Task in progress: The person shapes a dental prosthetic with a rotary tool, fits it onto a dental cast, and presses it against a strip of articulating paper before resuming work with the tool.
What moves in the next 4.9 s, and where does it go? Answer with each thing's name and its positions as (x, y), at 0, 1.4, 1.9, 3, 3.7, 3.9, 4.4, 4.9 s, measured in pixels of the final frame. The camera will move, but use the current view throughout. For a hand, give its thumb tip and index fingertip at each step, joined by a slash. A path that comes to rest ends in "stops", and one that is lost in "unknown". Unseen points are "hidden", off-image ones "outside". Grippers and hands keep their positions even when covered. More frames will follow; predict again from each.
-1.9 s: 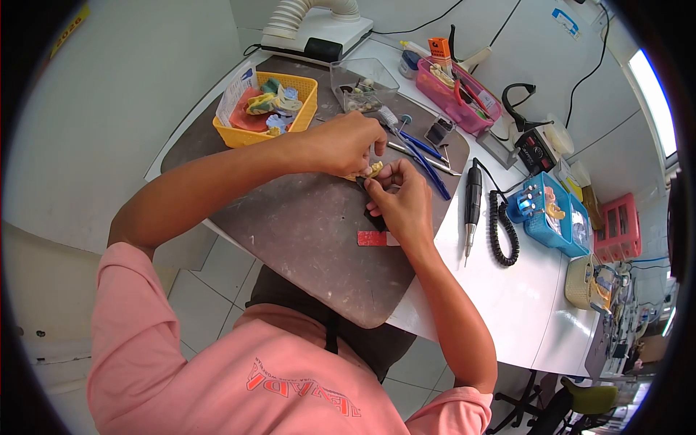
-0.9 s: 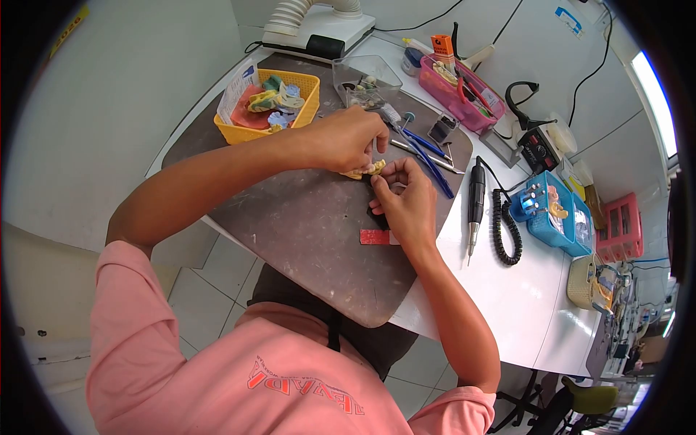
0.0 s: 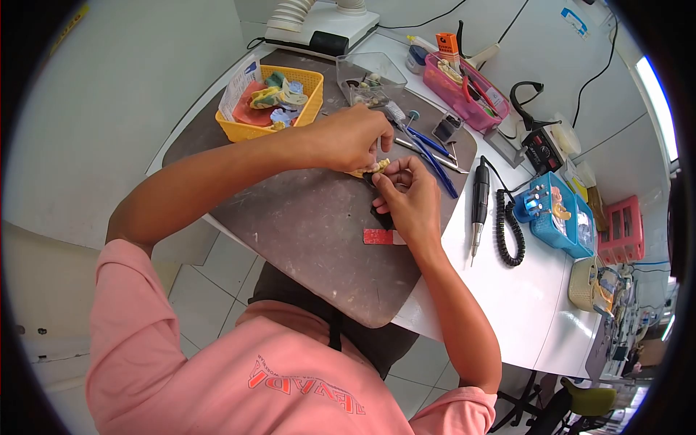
dark blue articulating paper: (369, 178) (371, 180) (372, 180) (382, 173) stops

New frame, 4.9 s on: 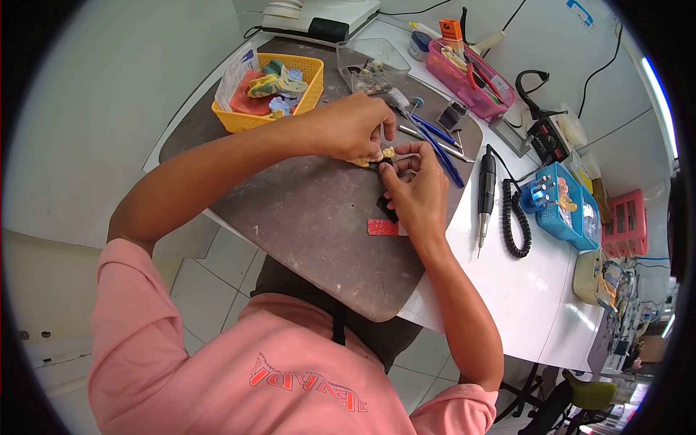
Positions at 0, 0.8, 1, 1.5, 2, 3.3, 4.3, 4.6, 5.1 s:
black rotary handpiece: (486, 194) (486, 194) (486, 194) (486, 194) (486, 194) (487, 190) (494, 206) (426, 187) (428, 191)
dark blue articulating paper: (386, 161) (386, 161) (386, 161) (385, 162) (383, 167) (379, 181) stops
left hand: (376, 148)/(383, 135) (374, 150)/(384, 134) (376, 150)/(387, 131) (378, 149)/(388, 133) (378, 151)/(388, 135) (367, 164)/(387, 142) stops
right hand: (384, 164)/(398, 151) (386, 163)/(400, 151) (388, 164)/(400, 150) (387, 164)/(399, 150) (393, 168)/(409, 157) (477, 210)/(489, 228) (444, 176)/(446, 162) (385, 165)/(396, 145) (382, 166)/(395, 146)

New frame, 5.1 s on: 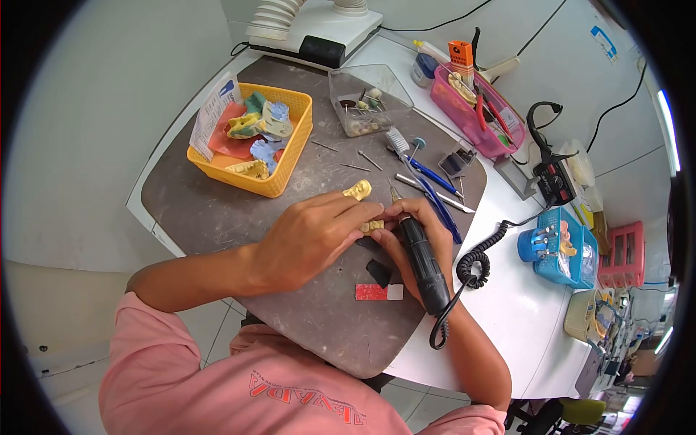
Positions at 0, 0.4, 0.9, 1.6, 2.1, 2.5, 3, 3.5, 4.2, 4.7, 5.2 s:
black rotary handpiece: (422, 259) (427, 259) (482, 319) (471, 309) (481, 323) (469, 341) (465, 341) stops
yellow dental cast: (369, 226) (361, 188) (356, 205) stops
small beige dental prosthetic: hidden (375, 231) (436, 249) (439, 267) (424, 268) (425, 273) (423, 275) (421, 277) (420, 278) (421, 275) (423, 271)
left hand: (358, 235)/(380, 206) (368, 236)/(381, 217) (433, 244)/(440, 232) (421, 273)/(430, 257) (423, 272)/(432, 261) (425, 264)/(430, 264) stops
right hand: (374, 229)/(390, 207) (384, 222)/(399, 204) (438, 276)/(473, 257) (431, 270)/(465, 261) (444, 298)/(469, 269) (433, 308)/(449, 294) (429, 307)/(447, 293) (425, 305)/(444, 293) (426, 305)/(444, 292) (418, 307)/(438, 296) (418, 307)/(437, 295)

